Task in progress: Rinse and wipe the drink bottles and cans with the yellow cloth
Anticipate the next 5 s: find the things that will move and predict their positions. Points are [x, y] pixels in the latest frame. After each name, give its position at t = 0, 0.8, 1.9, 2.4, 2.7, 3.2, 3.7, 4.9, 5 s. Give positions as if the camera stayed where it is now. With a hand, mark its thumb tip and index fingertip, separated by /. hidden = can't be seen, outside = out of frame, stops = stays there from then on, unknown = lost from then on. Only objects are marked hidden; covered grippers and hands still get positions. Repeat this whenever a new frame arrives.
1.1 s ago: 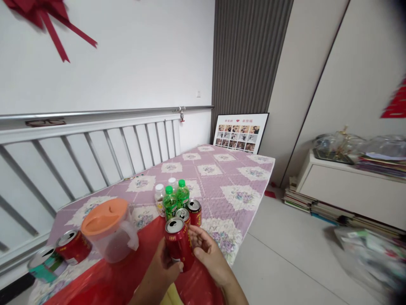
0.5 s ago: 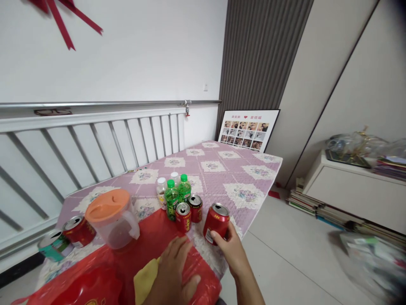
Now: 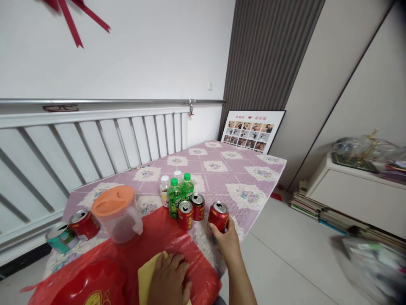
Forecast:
wide red drink can: [218, 219] [212, 216] [212, 216] [209, 214] stops
red drink can with gold lettering: [85, 225] [85, 225] [85, 225] [85, 225] [85, 225] [85, 225] [84, 220] [80, 280] [83, 284]
left hand: [187, 282]/[191, 266] [186, 282]/[191, 268] [185, 280]/[190, 267] [187, 276]/[189, 268] [187, 277]/[188, 267] [107, 295]/[119, 276] [63, 228]/[64, 211] [41, 300]/[63, 244] outside/[66, 250]
right hand: [212, 222]/[221, 213] [205, 221]/[215, 211] [206, 226]/[215, 211] [216, 232]/[223, 225] [206, 248]/[215, 237] [145, 253]/[151, 240] [145, 260]/[147, 256] [139, 264]/[141, 261] [139, 264]/[141, 260]

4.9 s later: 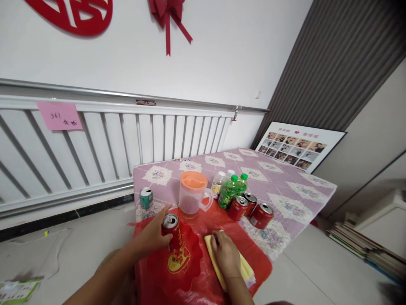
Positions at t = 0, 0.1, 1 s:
red drink can with gold lettering: [172, 233] [173, 236] [174, 241]
left hand: [167, 235]/[170, 205] [169, 240]/[172, 210] [175, 249]/[171, 221]

